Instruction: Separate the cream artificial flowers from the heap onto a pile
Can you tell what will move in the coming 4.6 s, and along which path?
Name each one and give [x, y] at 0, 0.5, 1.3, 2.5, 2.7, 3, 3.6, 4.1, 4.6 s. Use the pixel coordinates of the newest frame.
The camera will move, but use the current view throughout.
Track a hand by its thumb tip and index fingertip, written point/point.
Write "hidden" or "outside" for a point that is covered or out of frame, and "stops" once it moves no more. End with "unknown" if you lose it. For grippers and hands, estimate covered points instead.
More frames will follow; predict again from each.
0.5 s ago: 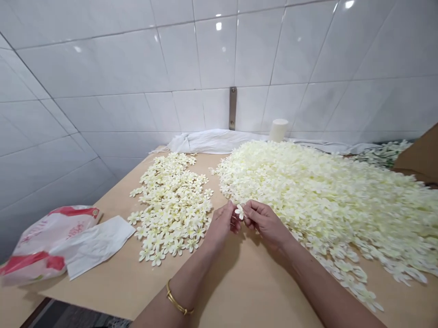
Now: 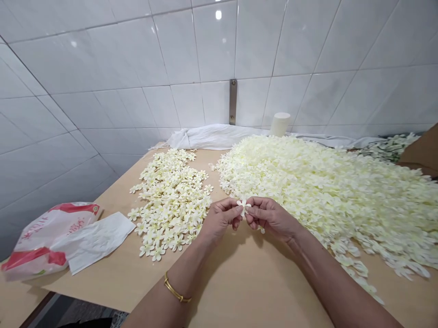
cream artificial flower: [244, 207] [236, 202] [238, 201] [239, 204] [243, 204] [235, 203] [245, 205] [242, 202] [242, 199]
left hand: [244, 207]/[243, 209] [239, 206]/[234, 207] [243, 202]/[236, 204] [239, 203]/[235, 207] [240, 199]/[242, 213] [236, 198]/[239, 204] [239, 200]/[244, 212] [239, 201]/[237, 205] [239, 202]/[235, 206]
right hand: [245, 209]/[247, 212] [239, 206]/[236, 209] [240, 201]/[242, 208] [241, 208]/[234, 198] [243, 207]/[237, 208] [238, 210]/[233, 198] [245, 206]/[245, 216] [243, 208]/[236, 196] [244, 205]/[243, 197]

